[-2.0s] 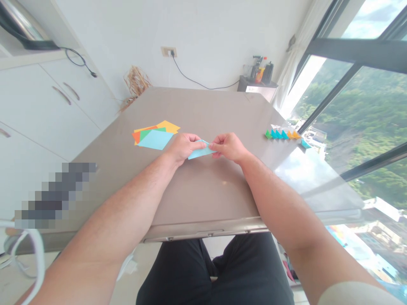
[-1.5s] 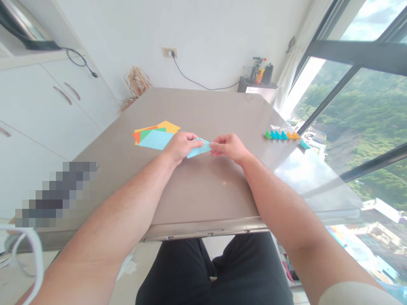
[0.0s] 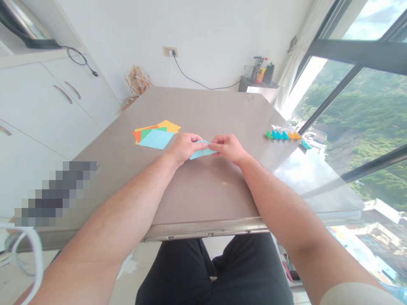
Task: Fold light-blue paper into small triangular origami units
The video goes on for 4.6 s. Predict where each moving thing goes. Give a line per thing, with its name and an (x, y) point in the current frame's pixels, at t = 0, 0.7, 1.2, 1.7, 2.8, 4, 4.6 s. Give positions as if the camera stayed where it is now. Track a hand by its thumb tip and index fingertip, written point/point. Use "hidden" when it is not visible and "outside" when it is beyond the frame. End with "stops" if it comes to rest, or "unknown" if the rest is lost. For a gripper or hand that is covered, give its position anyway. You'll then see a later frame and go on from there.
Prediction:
light-blue folded paper: (203, 150) (203, 149) (202, 152) (202, 154) (207, 142) (203, 138) (206, 138)
left hand: (208, 146)/(205, 147) (209, 144)/(205, 146) (206, 143)/(203, 145) (208, 146)/(204, 148) (207, 142)/(203, 143) (215, 143)/(210, 145) (217, 145)/(214, 144)
right hand: (209, 147)/(213, 150) (212, 144)/(214, 149) (211, 146)/(213, 151) (210, 149)/(213, 152) (211, 147)/(213, 148) (210, 141)/(211, 139) (211, 142)/(214, 127)

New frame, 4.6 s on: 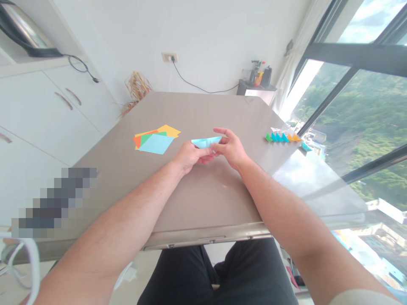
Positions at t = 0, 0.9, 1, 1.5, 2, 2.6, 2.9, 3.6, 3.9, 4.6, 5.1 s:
light-blue folded paper: (206, 142) (204, 139) (203, 139) (203, 140) (209, 132) (206, 132) (209, 132) (209, 135) (189, 127) (207, 142) (208, 144)
left hand: (217, 150)/(215, 148) (210, 149)/(210, 147) (209, 148)/(209, 148) (206, 150)/(204, 150) (209, 145)/(204, 146) (195, 136)/(191, 137) (205, 138)/(200, 140) (209, 144)/(202, 148) (194, 134)/(187, 137) (209, 142)/(204, 141) (210, 145)/(204, 135)
right hand: (212, 146)/(214, 131) (210, 145)/(217, 147) (210, 144)/(219, 147) (220, 136)/(222, 136) (209, 147)/(212, 149) (205, 146)/(210, 149) (207, 146)/(213, 148) (204, 148)/(206, 149) (210, 147)/(214, 149) (213, 142)/(210, 136) (213, 143)/(209, 138)

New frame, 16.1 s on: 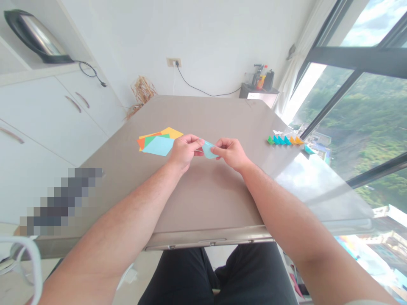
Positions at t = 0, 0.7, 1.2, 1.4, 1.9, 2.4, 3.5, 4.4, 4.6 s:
left hand: (206, 140)/(202, 144) (206, 143)/(203, 145) (202, 141)/(199, 143) (203, 140)/(199, 143) (203, 141)/(200, 144) (209, 146)/(206, 147) (205, 143)/(201, 146) (207, 145)/(208, 138) (203, 143)/(199, 133)
right hand: (210, 150)/(216, 153) (212, 148)/(216, 152) (216, 147)/(219, 150) (215, 147)/(219, 150) (215, 147)/(217, 150) (213, 149)/(216, 152) (214, 148)/(218, 153) (214, 143)/(212, 143) (217, 144)/(215, 144)

